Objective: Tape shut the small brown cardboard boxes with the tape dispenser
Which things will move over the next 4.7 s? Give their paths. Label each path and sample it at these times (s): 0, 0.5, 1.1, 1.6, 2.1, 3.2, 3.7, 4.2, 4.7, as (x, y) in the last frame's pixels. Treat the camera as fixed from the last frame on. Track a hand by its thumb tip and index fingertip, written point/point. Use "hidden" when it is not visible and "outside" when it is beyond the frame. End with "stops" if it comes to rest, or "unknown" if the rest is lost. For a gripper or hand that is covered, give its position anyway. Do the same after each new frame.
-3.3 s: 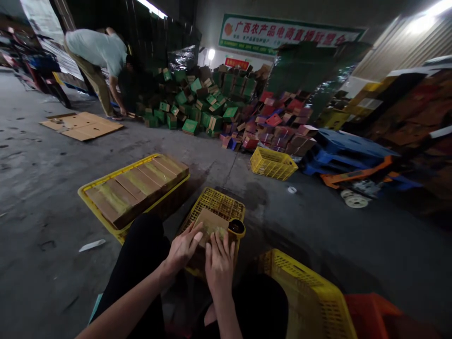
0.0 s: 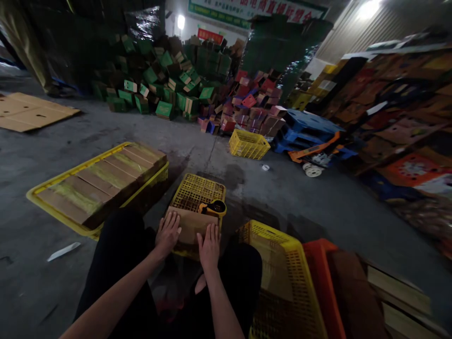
left hand: (178, 228)/(180, 216) (194, 234)/(201, 225) (170, 224)/(169, 212) (170, 216)/(172, 211) (175, 222)/(172, 208) (198, 236)/(208, 224) (173, 227)/(169, 214) (162, 220)/(167, 216) (168, 224)/(168, 217)
right hand: (199, 234)/(209, 224) (200, 237)/(204, 224) (192, 231)/(202, 221) (175, 224)/(175, 212) (199, 230)/(204, 220) (205, 236)/(207, 225) (205, 235)/(212, 224) (168, 234)/(168, 220) (194, 230)/(199, 219)

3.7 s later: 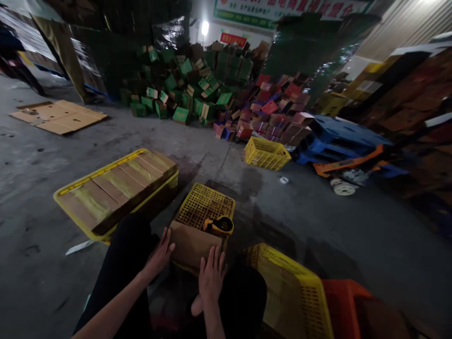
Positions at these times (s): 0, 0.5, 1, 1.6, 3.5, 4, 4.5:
left hand: (172, 244)/(171, 229) (162, 236)/(168, 231) (167, 241)/(169, 232) (181, 244)/(185, 229) (169, 227)/(170, 227) unknown
right hand: (204, 259)/(214, 247) (166, 252)/(168, 237) (193, 252)/(200, 239) (210, 256)/(218, 243) (221, 250)/(215, 252) (193, 252)/(205, 242) (184, 249)/(191, 235)

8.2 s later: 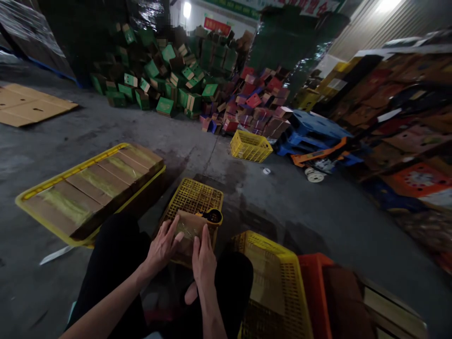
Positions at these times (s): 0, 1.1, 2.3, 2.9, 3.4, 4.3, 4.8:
left hand: (180, 233)/(178, 216) (182, 242)/(186, 227) (171, 250)/(177, 234) (172, 251)/(178, 235) (175, 256)/(182, 242) (166, 248)/(172, 236) (182, 256)/(184, 234)
right hand: (196, 238)/(206, 224) (186, 240)/(188, 224) (177, 230)/(176, 215) (187, 263)/(186, 244) (191, 260)/(193, 241) (196, 253)/(204, 235) (198, 252)/(210, 237)

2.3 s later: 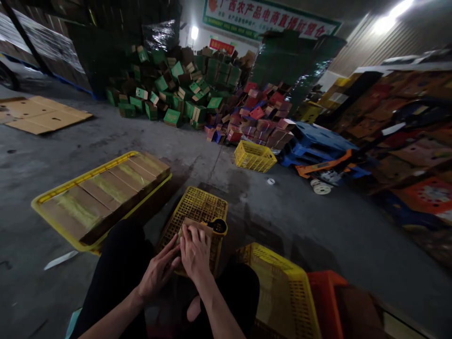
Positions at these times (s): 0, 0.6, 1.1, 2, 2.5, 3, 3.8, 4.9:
small brown cardboard box: (193, 242) (194, 244) (193, 243) (193, 250) (194, 253) (182, 254) stops
left hand: (177, 259)/(182, 243) (178, 260)/(183, 244) (180, 265)/(188, 252) (172, 257)/(177, 245) (188, 266)/(190, 243) (205, 284)/(209, 263) (176, 267)/(177, 249) (170, 252)/(168, 236)
right hand: (183, 238)/(183, 224) (193, 274)/(192, 253) (197, 271)/(199, 251) (202, 264)/(209, 246) (204, 263)/(215, 247) (213, 262)/(207, 253) (202, 263)/(212, 252) (197, 258)/(209, 244)

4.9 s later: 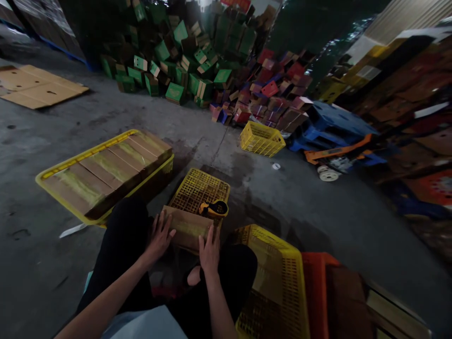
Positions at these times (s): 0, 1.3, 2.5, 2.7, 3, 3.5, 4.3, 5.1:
small brown cardboard box: (187, 231) (186, 230) (198, 231) (199, 230) (198, 233) stops
left hand: (173, 230)/(172, 215) (168, 234)/(163, 218) (180, 227)/(183, 216) (180, 227)/(183, 216) (183, 231)/(188, 220) (183, 230)/(188, 218) (200, 238)/(202, 226) (179, 247)/(184, 233)
right hand: (199, 236)/(212, 225) (191, 241)/(203, 229) (192, 237)/(201, 223) (194, 237)/(203, 224) (188, 230)/(196, 220) (188, 231)/(197, 219) (207, 240)/(219, 229) (205, 241)/(218, 231)

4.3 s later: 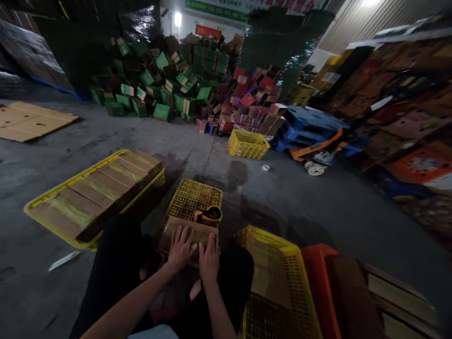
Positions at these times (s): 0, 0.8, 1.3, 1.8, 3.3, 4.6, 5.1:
left hand: (194, 244)/(195, 232) (173, 256)/(178, 241) (167, 252)/(170, 238) unknown
right hand: (201, 245)/(211, 233) (199, 246)/(211, 234) (181, 248)/(192, 235) (163, 242)/(172, 225) (202, 244)/(213, 233) (190, 243)/(190, 228) (203, 245)/(207, 234)

